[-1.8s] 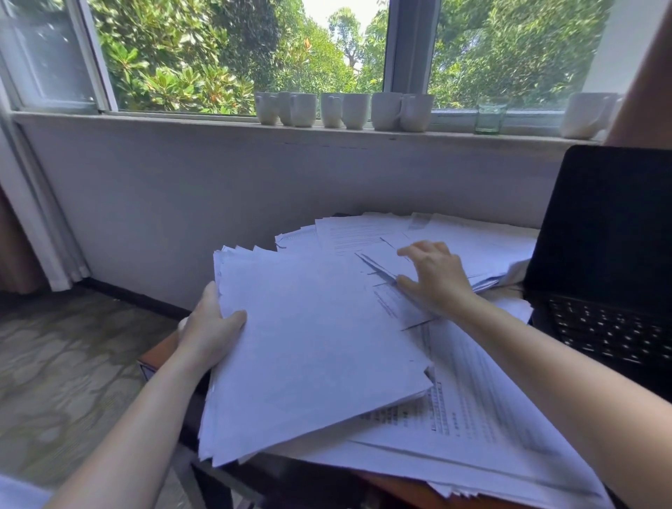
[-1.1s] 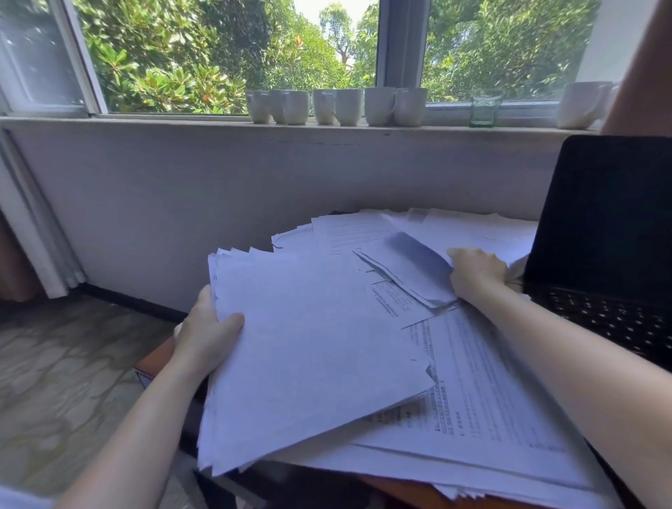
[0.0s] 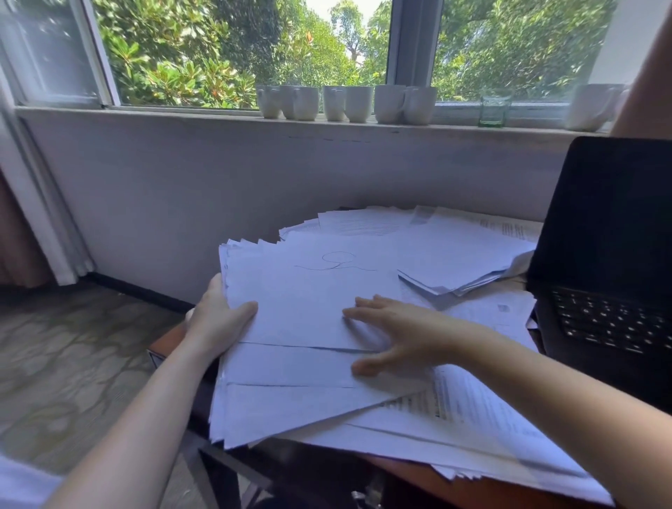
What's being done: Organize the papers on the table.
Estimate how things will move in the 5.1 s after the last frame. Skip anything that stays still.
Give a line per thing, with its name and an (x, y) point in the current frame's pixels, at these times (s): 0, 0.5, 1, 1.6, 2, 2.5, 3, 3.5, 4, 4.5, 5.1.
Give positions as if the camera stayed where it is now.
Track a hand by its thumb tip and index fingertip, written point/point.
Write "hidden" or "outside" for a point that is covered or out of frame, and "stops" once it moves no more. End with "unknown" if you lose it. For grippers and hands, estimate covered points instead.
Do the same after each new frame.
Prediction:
thick stack of white papers: (310, 355) (310, 361) (315, 338) (314, 338) (313, 341) (315, 342) (311, 350) (313, 339) (317, 341) stops
white sheet with a pen scribble: (331, 294) (322, 305) (328, 315) (330, 328) (318, 338) (318, 340) (303, 387) hidden hidden hidden hidden
blank white sheet: (459, 254) (459, 254) (459, 254) (459, 254) (459, 254) (429, 226) (306, 297) (312, 335) (316, 332) stops
left hand: (254, 304)/(243, 282) (248, 303)/(243, 283) (255, 306)/(245, 280) (249, 292)/(244, 278) (249, 302)/(243, 281) (251, 301)/(244, 277) (220, 254)/(247, 282) (251, 303)/(243, 283) (247, 303)/(238, 266) stops
right hand: (354, 364)/(343, 312) (366, 343)/(355, 345) (377, 278)/(389, 262) (377, 282)/(365, 261) (372, 272)/(373, 258) (433, 237)/(435, 247) (360, 335)/(342, 337) (369, 319)/(349, 311) (425, 249)/(430, 247) (419, 241)/(428, 235) (422, 238)/(427, 237)

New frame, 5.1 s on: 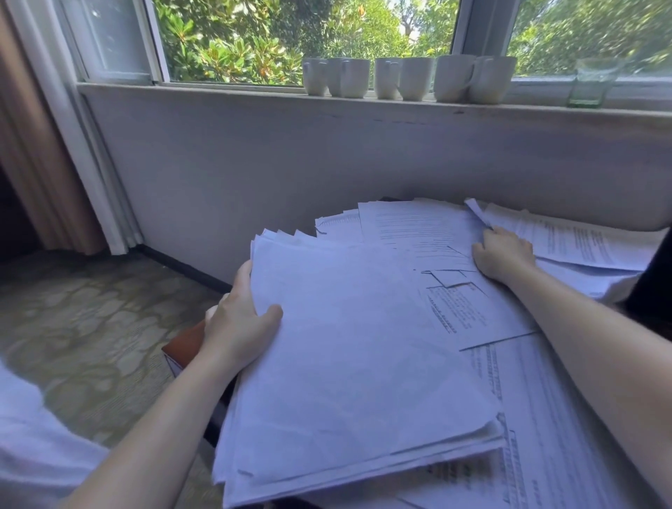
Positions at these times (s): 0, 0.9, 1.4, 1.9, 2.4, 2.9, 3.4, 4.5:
blank white sheet: (355, 355) (343, 390) (351, 392) (351, 391) (347, 397) (334, 399) (345, 405) (342, 391)
small bunch of printed sheets: (567, 237) (433, 310) (431, 307) (427, 312) (451, 270) (449, 303) (411, 316) (428, 260)
left hand: (276, 306)/(267, 259) (297, 307)/(265, 268) (303, 321)/(267, 264) (302, 315)/(265, 260) (285, 295)/(257, 261) (279, 291)/(258, 265) (315, 319)/(269, 274) (278, 282)/(259, 270)
right hand: (482, 242)/(487, 240) (410, 326)/(401, 311) (532, 287)/(567, 259) (519, 278)/(510, 278) (521, 284)/(523, 277) (542, 295)/(537, 283) (497, 317)/(485, 320) (504, 250)/(496, 246)

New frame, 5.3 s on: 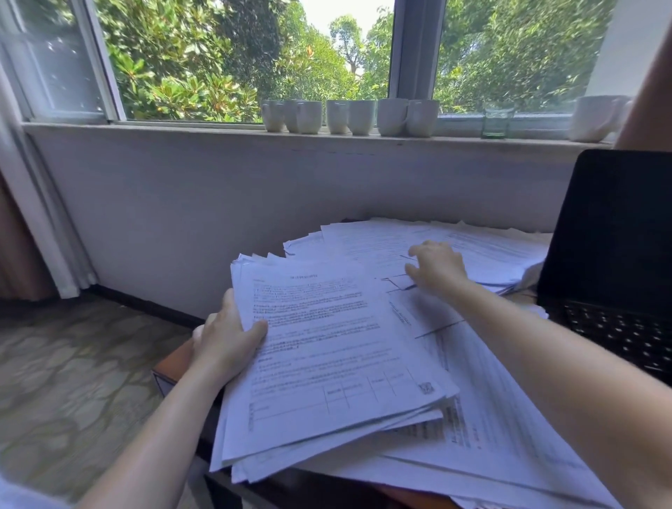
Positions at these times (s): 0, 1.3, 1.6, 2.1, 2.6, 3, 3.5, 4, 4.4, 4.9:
small bunch of printed sheets: (328, 348) (320, 393) hidden hidden hidden hidden hidden hidden hidden hidden
printed form with QR code: (478, 257) (330, 305) (329, 356) (333, 350) (333, 350) (333, 351) (333, 352) (315, 283) (313, 283) (276, 387)
printed text sheet: (378, 244) (378, 244) (378, 244) (378, 244) (374, 247) (386, 233) (392, 206) (365, 347) (372, 349) (373, 326)
left hand: (262, 320)/(246, 294) (251, 285)/(255, 294) (273, 316)/(263, 305) (265, 320)/(257, 293) (266, 321)/(255, 292) (266, 321)/(254, 289) (268, 322)/(255, 291) (263, 293)/(259, 300) (277, 326)/(259, 299) (260, 294)/(255, 299)
right hand: (410, 261)/(412, 251) (326, 339)/(352, 355) (313, 354)/(319, 385) (409, 266)/(426, 249) (403, 266)/(431, 253) (426, 239)/(428, 241) (450, 229)/(459, 224) (440, 288)/(447, 254) (440, 294)/(459, 297) (443, 245)/(429, 252)

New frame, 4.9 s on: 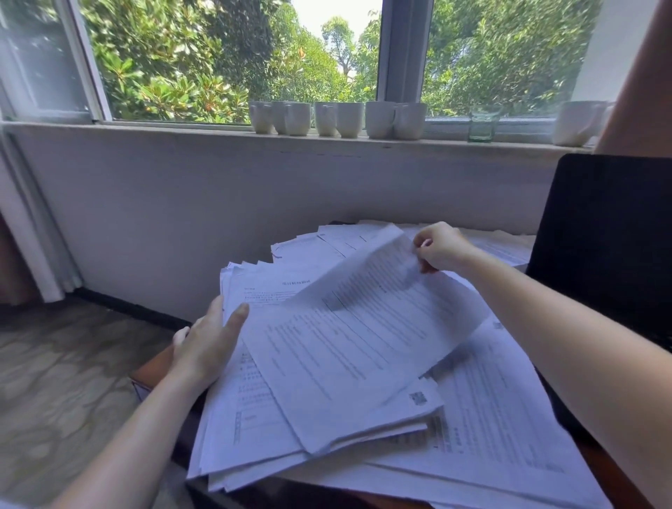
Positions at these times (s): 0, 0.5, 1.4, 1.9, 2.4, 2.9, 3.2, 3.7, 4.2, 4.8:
printed text sheet: (357, 331) (323, 353) (320, 358) (318, 358) (318, 358) (312, 362) (273, 405) hidden hidden hidden
printed form with QR code: (478, 247) (478, 247) (439, 255) (429, 255) (409, 255) (396, 311) (325, 335) (316, 358) (317, 355) (292, 405)
blank white sheet: hidden hidden hidden hidden hidden (416, 271) (416, 271) (416, 271) (407, 252) (317, 313)
left hand: (243, 298)/(240, 303) (255, 317)/(246, 308) (240, 328)/(240, 304) (239, 328)/(241, 305) (240, 327)/(241, 306) (240, 327)/(241, 300) (231, 293)/(240, 293) (250, 338)/(247, 309) (240, 329)/(243, 302) (233, 301)/(240, 304)
right hand: (429, 247)/(415, 255) (312, 250)/(301, 259) (420, 284)/(426, 284) (441, 272)/(449, 284) (390, 277)/(420, 289) (342, 276)/(365, 297) (264, 329)/(304, 343) (303, 316)/(303, 332) (432, 267)/(435, 278) (286, 341)/(295, 360)

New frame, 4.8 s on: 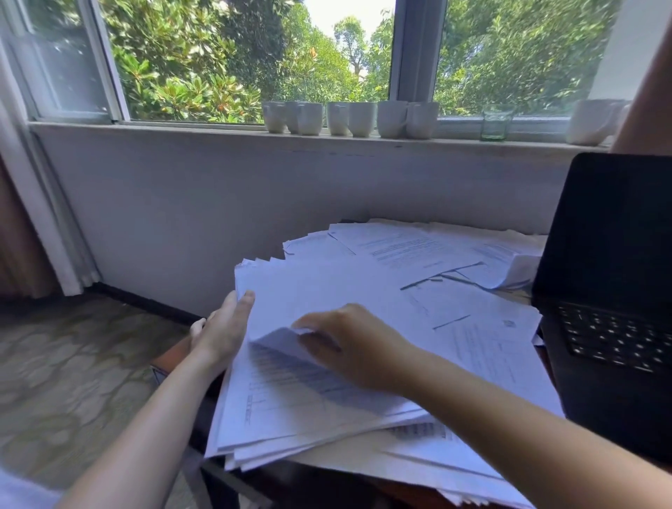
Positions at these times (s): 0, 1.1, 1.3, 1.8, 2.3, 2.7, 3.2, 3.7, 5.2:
thick stack of white papers: (320, 360) (321, 360) (323, 360) (324, 360) (320, 363) (319, 364) (319, 365) (320, 363) (311, 311)
blank white sheet: (331, 304) (324, 353) (325, 353) (326, 353) (322, 365) (331, 395) (335, 396) (274, 385) hidden
printed form with QR code: (404, 252) (404, 252) (400, 250) (408, 239) (342, 287) (334, 314) (349, 301) (366, 318) (312, 321)
left hand: (248, 294)/(254, 298) (260, 321)/(252, 308) (260, 321)/(253, 308) (259, 321)/(254, 307) (249, 287)/(248, 285) (271, 317)/(258, 303) (272, 316)/(255, 305) (253, 297)/(250, 309) (255, 274)/(248, 245)
right hand: (299, 332)/(308, 351) (406, 283)/(421, 261) (386, 287)/(409, 271) (437, 249)/(434, 258) (454, 269)/(434, 277) (448, 281)/(435, 282) (416, 294)/(409, 299) (413, 261)/(406, 250) (346, 251)/(360, 251)

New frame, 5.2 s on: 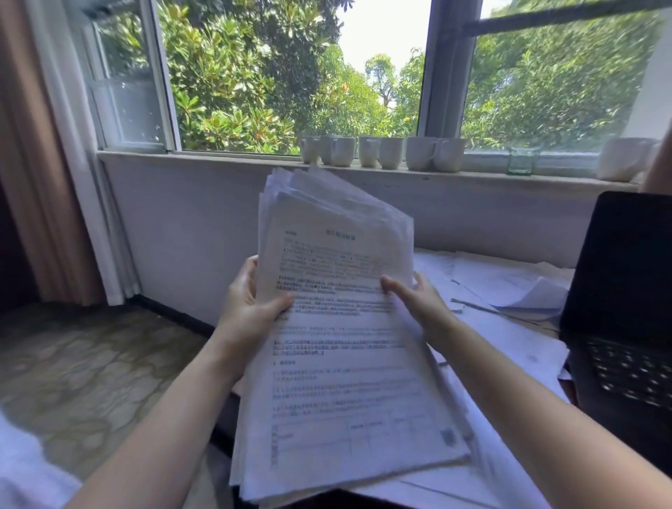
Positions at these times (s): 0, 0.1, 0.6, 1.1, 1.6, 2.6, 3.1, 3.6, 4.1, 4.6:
thick stack of white papers: (341, 331) (342, 308) (375, 259) (376, 265) (369, 247) (366, 255) (355, 268) (310, 326) (278, 371) (271, 392)
printed form with QR code: (344, 338) (346, 316) (376, 264) (376, 267) (369, 249) (366, 258) (356, 270) (312, 326) (281, 371) (274, 392)
printed document sheet: hidden hidden hidden hidden (394, 378) (394, 378) (394, 378) (394, 378) (394, 378) (428, 390)
left hand: (294, 293)/(290, 267) (293, 272)/(284, 246) (313, 193)/(290, 177) (315, 152)/(309, 163) (325, 138)/(313, 126) (272, 114)/(279, 173) (322, 243)/(317, 246) (265, 292)/(267, 294) (229, 348)/(228, 337) (216, 369)/(212, 362)
right hand: (375, 276)/(387, 277) (386, 265)/(384, 264) (458, 188)/(481, 155) (437, 179)/(439, 155) (424, 164)/(429, 143) (438, 133)/(428, 142) (387, 258)/(384, 259) (356, 290)/(348, 296) (420, 334)/(436, 315) (462, 320)/(457, 322)

